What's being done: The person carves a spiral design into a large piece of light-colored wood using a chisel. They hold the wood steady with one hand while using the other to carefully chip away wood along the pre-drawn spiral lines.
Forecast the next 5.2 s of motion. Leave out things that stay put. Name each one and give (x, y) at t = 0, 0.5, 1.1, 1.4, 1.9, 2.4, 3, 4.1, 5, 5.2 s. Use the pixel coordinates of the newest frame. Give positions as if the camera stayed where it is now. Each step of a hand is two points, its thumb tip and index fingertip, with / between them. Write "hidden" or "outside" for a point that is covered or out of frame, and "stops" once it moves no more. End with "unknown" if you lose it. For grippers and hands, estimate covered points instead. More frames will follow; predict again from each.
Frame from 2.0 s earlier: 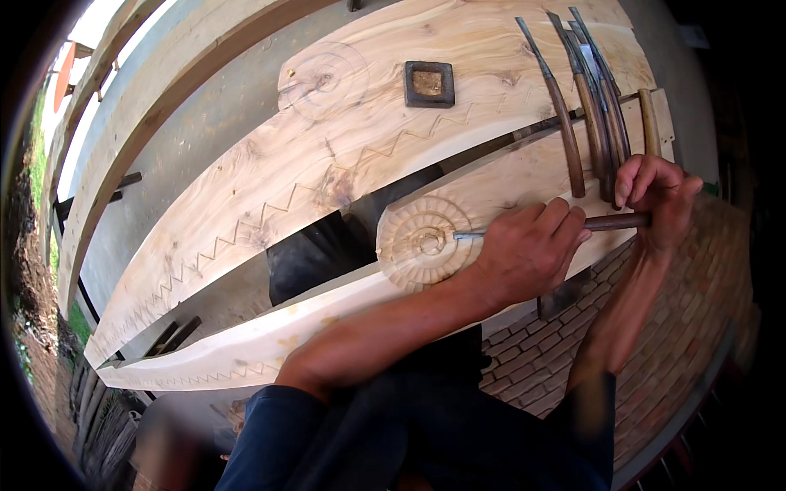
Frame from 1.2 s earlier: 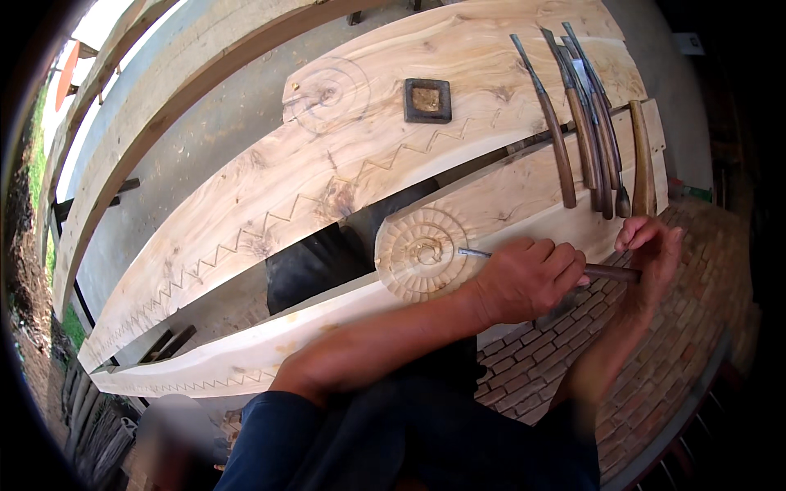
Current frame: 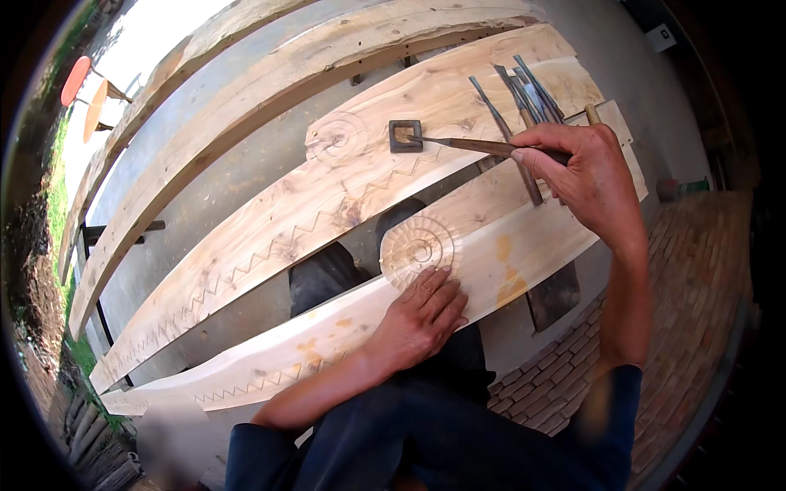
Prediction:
narrow steel chisel with dark wooden handle: (497, 149) (530, 266) (522, 280) (523, 279) (521, 273) (517, 266) (518, 263) (525, 275) (526, 267) (523, 259)
left hand: (461, 322)/(464, 297) (533, 321)/(552, 297) (519, 291)/(536, 267) (529, 293)/(539, 265) (532, 290)/(540, 260) (537, 276)/(529, 259) (536, 273)/(528, 259) (537, 287)/(537, 260) (537, 277)/(539, 251) (535, 267)/(533, 247)
right hand: (523, 155)/(522, 146) (568, 291)/(567, 274) (562, 291)/(558, 276) (563, 285)/(557, 269) (565, 279)/(556, 265) (560, 267)/(552, 256) (632, 219)/(570, 231) (567, 288)/(565, 267) (572, 272)/(565, 256) (569, 259)/(561, 247)

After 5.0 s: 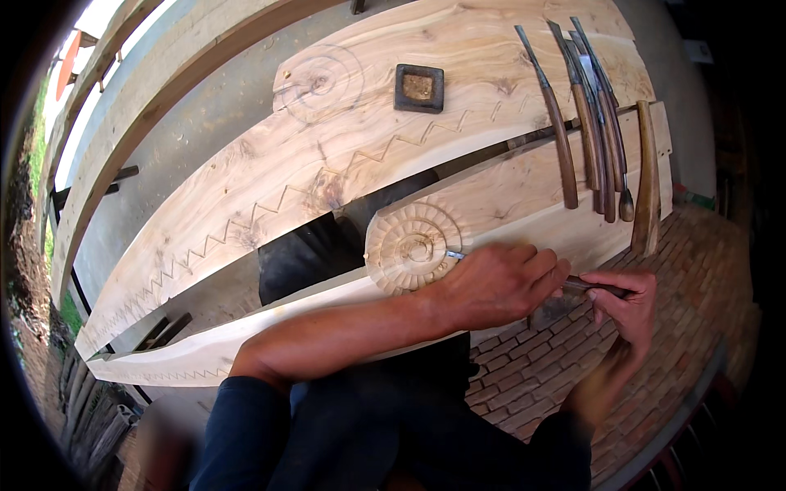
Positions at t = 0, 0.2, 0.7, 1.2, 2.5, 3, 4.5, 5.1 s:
narrow steel chisel with dark wooden handle: (540, 276) (539, 264) (533, 257) (537, 280) (530, 270) (522, 272) (519, 291) (521, 297)
left hand: (552, 295)/(562, 267) (552, 281)/(555, 259) (547, 271)/(552, 251) (543, 297)/(560, 274) (551, 287)/(538, 273) (549, 286)/(528, 277) (542, 312)/(526, 300) (545, 320)/(531, 305)
right hand: (588, 292)/(585, 272) (587, 276)/(583, 259) (582, 266)/(577, 250) (581, 299)/(581, 280) (574, 287)/(572, 269) (562, 285)/(560, 271) (562, 316)/(560, 298) (564, 322)/(565, 303)

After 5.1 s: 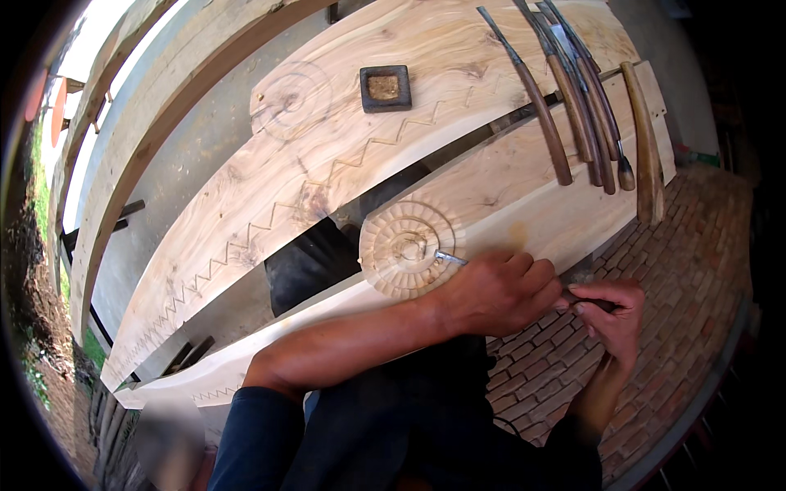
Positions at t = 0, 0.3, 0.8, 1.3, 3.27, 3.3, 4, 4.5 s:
narrow steel chisel with dark wooden handle: (527, 284) (529, 278) (532, 263) (528, 249) (527, 165) (529, 158) (540, 215) (520, 293)
left hand: (553, 304)/(536, 291) (553, 298)/(541, 282) (560, 275)/(541, 268) (557, 257)/(538, 253) (486, 332)/(481, 317) (486, 333)/(481, 317) (490, 344)/(504, 328) (528, 325)/(536, 295)
right hand: (574, 304)/(573, 284) (577, 298)/(575, 279) (586, 275)/(581, 257) (580, 256)/(574, 242) (584, 210)/(580, 183) (584, 201)/(580, 173) (584, 278)/(587, 246) (556, 326)/(556, 303)

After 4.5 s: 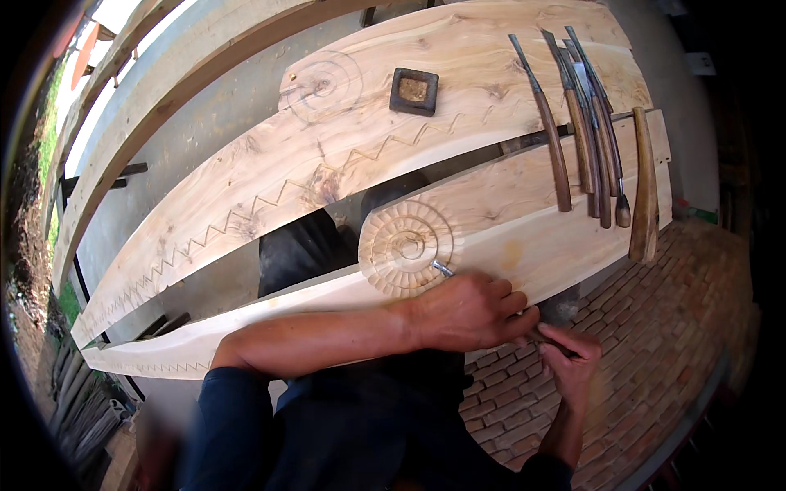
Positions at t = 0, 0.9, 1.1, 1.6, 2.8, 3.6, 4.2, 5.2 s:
left hand: (511, 343)/(523, 314) (525, 336)/(509, 312) (528, 329)/(506, 311) (526, 323)/(504, 311) (521, 338)/(502, 323) (522, 342)/(500, 325) (526, 337)/(495, 323) (523, 320)/(493, 317)

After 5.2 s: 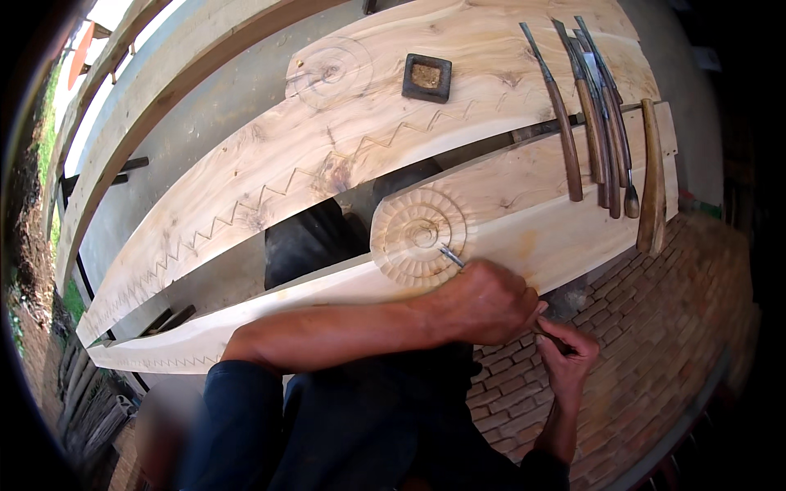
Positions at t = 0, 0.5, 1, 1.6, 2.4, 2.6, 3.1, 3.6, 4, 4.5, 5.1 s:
left hand: (533, 309)/(505, 305) (534, 315)/(508, 308) (534, 328)/(515, 312) (537, 327)/(517, 309) (540, 311)/(518, 302) (538, 308)/(515, 301) (530, 335)/(504, 321) (523, 334)/(499, 322) (524, 333)/(500, 321) (529, 338)/(504, 323) (534, 330)/(505, 322)
right hand: (535, 342)/(542, 321) (538, 336)/(545, 318) (546, 341)/(554, 321) (548, 341)/(555, 319) (551, 331)/(555, 311) (546, 327)/(551, 309) (531, 355)/(539, 339) (523, 361)/(531, 341) (525, 359)/(531, 340) (523, 353)/(526, 338) (522, 349)/(528, 338)

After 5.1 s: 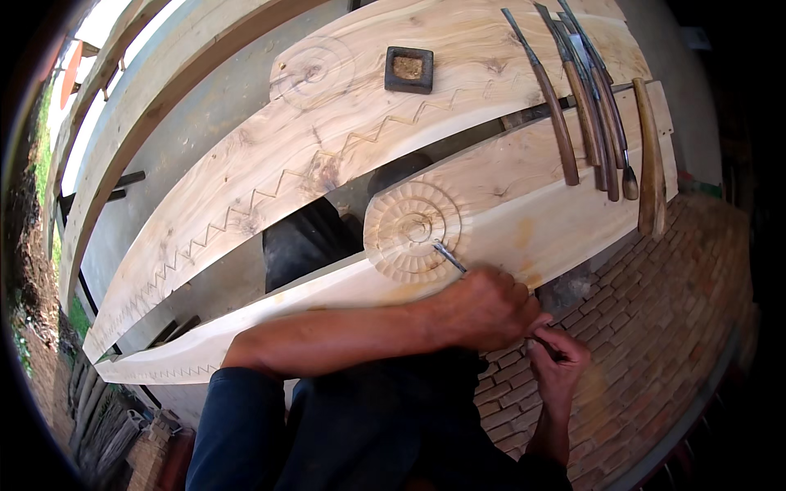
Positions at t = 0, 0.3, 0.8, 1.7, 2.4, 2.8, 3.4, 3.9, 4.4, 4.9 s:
narrow steel chisel with dark wooden handle: (501, 302) (497, 299) (511, 306) (513, 305) (507, 298) (504, 293) (516, 299) (518, 297) (521, 291) (512, 290)
left hand: (538, 321)/(507, 314) (536, 314)/(505, 311) (533, 325)/(509, 315) (537, 315)/(510, 310) (538, 295)/(510, 301) (539, 297)/(510, 301) (535, 314)/(518, 304) (536, 311)/(519, 301) (546, 300)/(527, 291) (539, 304)/(517, 297)
right hand: (527, 342)/(533, 330) (522, 340)/(526, 327) (538, 347)/(547, 328) (541, 347)/(547, 325) (535, 337)/(541, 317) (534, 330)/(541, 312) (548, 335)/(554, 313) (552, 333)/(556, 311) (560, 319)/(563, 296) (544, 323)/(548, 302)

